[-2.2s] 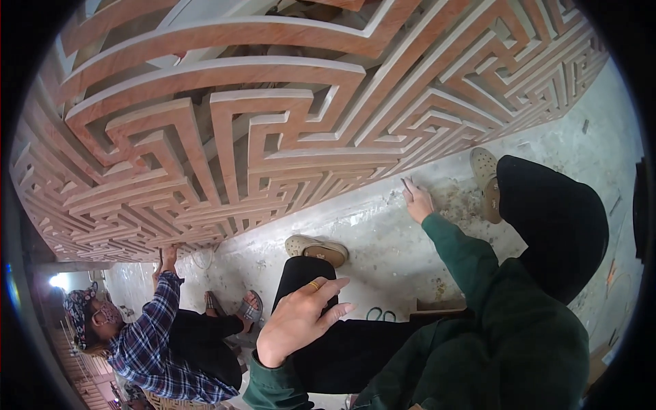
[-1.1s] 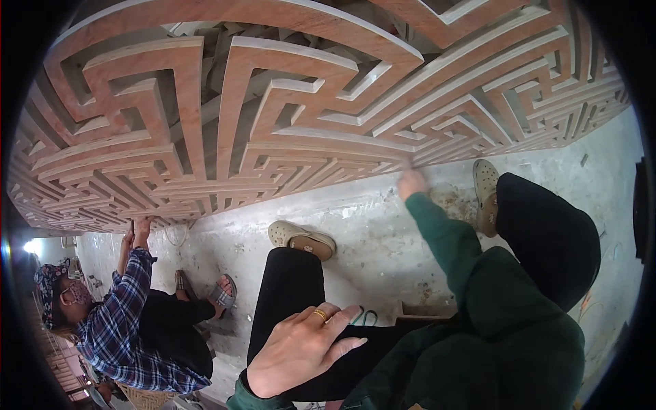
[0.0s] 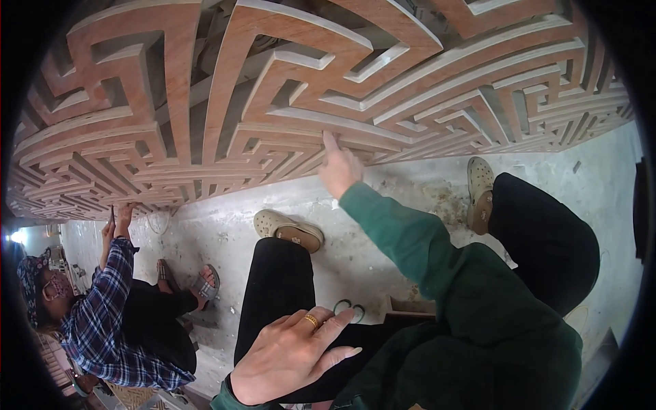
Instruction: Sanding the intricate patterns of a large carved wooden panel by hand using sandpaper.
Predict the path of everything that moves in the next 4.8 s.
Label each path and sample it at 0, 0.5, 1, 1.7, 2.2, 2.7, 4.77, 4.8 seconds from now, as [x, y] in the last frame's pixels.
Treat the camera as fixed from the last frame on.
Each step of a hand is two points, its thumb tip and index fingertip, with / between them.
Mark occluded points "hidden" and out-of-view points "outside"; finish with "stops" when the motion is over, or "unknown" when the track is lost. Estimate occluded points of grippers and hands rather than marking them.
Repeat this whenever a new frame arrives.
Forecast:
folded maroon sandpaper: [328, 142] [391, 181] [378, 211] [374, 226] [373, 228] [379, 203] [371, 225] [371, 224]
left hand: [353, 350]/[346, 315] [337, 263]/[324, 240] [379, 223]/[353, 196] [356, 207]/[356, 200] [348, 208]/[351, 196] [397, 221]/[369, 202] [373, 215]/[361, 206] [373, 214]/[361, 205]
right hand: [332, 163]/[331, 134] [394, 165]/[377, 170] [390, 207]/[358, 178] [380, 221]/[369, 187] [378, 234]/[366, 188] [380, 219]/[395, 166] [403, 201]/[384, 190] [403, 199]/[384, 190]

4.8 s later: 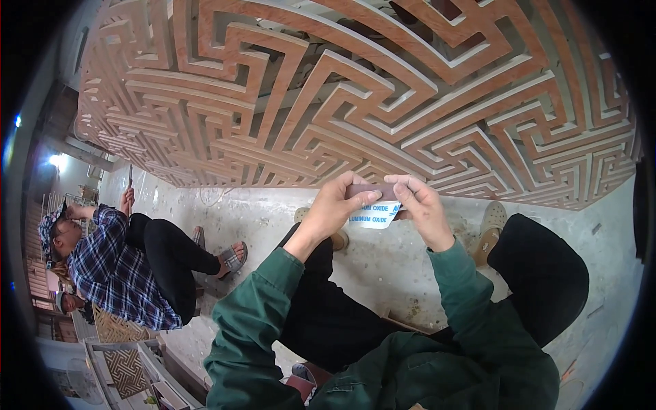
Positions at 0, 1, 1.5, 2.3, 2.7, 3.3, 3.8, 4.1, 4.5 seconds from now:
folded maroon sandpaper: [373, 204] [387, 199] [394, 200] [396, 202] [398, 198] [385, 200] [380, 192] [384, 190] [382, 196]
left hand: [375, 196]/[370, 191] [387, 193]/[379, 185] [386, 190]/[384, 179] [387, 187]/[389, 185] [394, 192]/[394, 175] [372, 184]/[376, 180] [371, 198]/[372, 180] [369, 191]/[370, 175] [367, 197]/[369, 180]
right hand: [396, 187]/[386, 183] [410, 178]/[400, 166] [415, 172]/[404, 172] [411, 184]/[407, 178] [424, 184]/[411, 170] [401, 198]/[397, 186] [395, 196]/[387, 186] [393, 199]/[389, 185] [388, 205]/[389, 190]

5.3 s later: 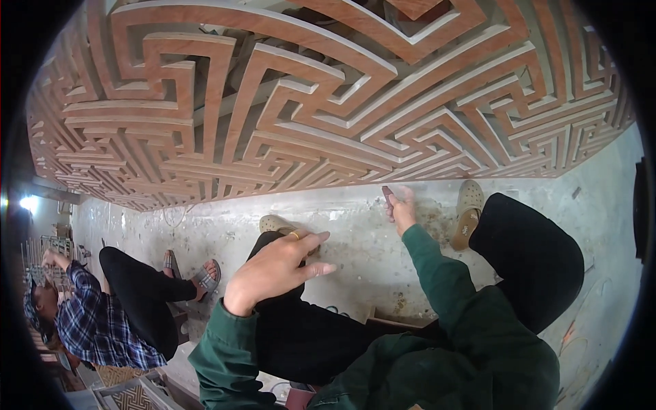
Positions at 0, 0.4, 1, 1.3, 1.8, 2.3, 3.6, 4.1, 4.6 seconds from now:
folded maroon sandpaper: [388, 196] [388, 176] [375, 178] [387, 181] [389, 177] [368, 175] [386, 178] [379, 177] [392, 178]
left hand: [332, 271]/[325, 238] [334, 279]/[330, 245] [341, 289]/[339, 251] [339, 286]/[336, 249] unknown
right hand: [391, 193]/[391, 188] [387, 172]/[388, 169] [364, 181]/[375, 166] [378, 190]/[384, 170] [372, 188]/[381, 169] [363, 183]/[369, 175] [374, 179]/[386, 170] [370, 186]/[384, 173] [379, 183]/[393, 172]

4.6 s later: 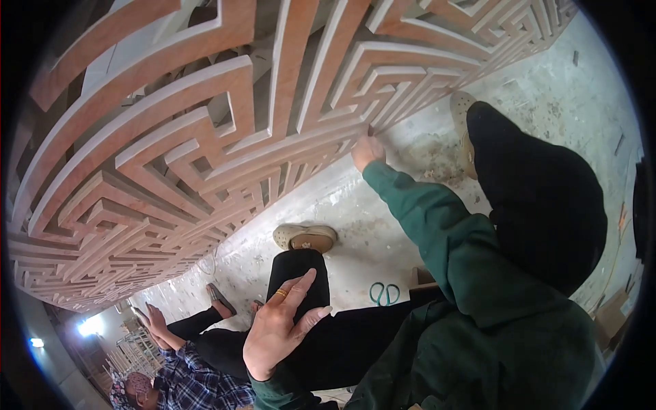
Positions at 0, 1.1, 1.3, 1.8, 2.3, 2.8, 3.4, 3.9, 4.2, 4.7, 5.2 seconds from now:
folded maroon sandpaper: [368, 133] [368, 140] [367, 135] [360, 135] [359, 134] [348, 134] [321, 137] [304, 142] [247, 162] [230, 170] [230, 170]
left hand: [331, 317]/[313, 274] [321, 318]/[303, 278] [323, 324]/[305, 282] [329, 325]/[310, 286] [323, 335]/[304, 297] [319, 332]/[303, 296] [324, 337]/[309, 299] [319, 335]/[306, 303] [325, 337]/[311, 299] [324, 340]/[309, 298] [320, 342]/[308, 302]
right hand: [357, 146]/[366, 127] [360, 156]/[366, 128] [353, 152]/[360, 124] [349, 153]/[349, 127] [349, 147]/[344, 125] [337, 151]/[332, 129] [316, 155]/[309, 133] [303, 157]/[288, 136] [265, 178]/[244, 155] [249, 180]/[227, 158] [250, 180]/[224, 162]

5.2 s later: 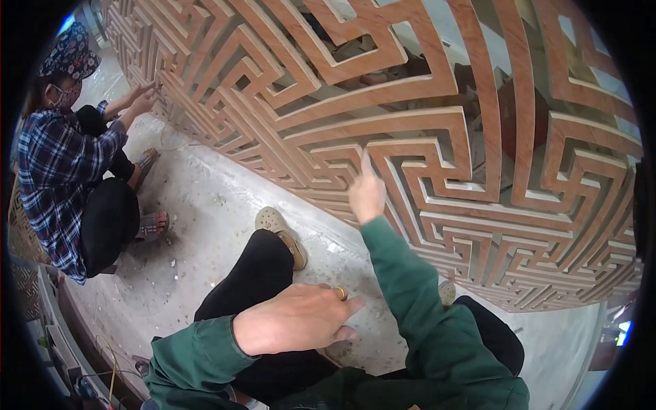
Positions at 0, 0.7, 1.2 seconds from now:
folded maroon sandpaper: [365, 161] [374, 174] [377, 177]
right hand: [362, 182]/[371, 154] [369, 185]/[374, 162] [371, 192]/[378, 162]

